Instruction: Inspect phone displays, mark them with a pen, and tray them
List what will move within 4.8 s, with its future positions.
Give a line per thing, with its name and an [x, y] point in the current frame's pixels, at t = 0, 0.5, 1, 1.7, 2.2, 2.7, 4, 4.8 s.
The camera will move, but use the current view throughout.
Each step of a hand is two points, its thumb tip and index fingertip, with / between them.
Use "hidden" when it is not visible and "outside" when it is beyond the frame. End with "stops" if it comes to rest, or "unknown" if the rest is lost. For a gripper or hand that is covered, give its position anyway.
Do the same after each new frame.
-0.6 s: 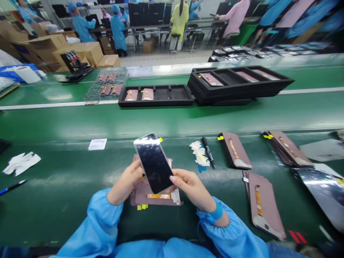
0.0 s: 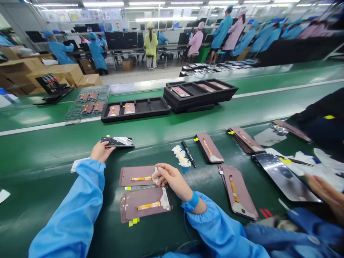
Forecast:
black phone display with yellow tab: [118, 142] [102, 145] [102, 145] [102, 145] [102, 145] [102, 145] [102, 145] hidden
stack of pink-backed phone displays with orange flex cables: [238, 191] [238, 191] [238, 191] [230, 181] [230, 181] [205, 182] [133, 180] [138, 180]
left hand: [110, 142]/[110, 137] [113, 154]/[111, 150] [123, 180]/[122, 175] unknown
right hand: [159, 168]/[156, 168] [157, 172]/[156, 172] [149, 225]/[146, 194] [225, 180]/[247, 190] [220, 179]/[240, 185] [200, 184]/[206, 173] [146, 188]/[136, 172] [151, 187]/[141, 171]

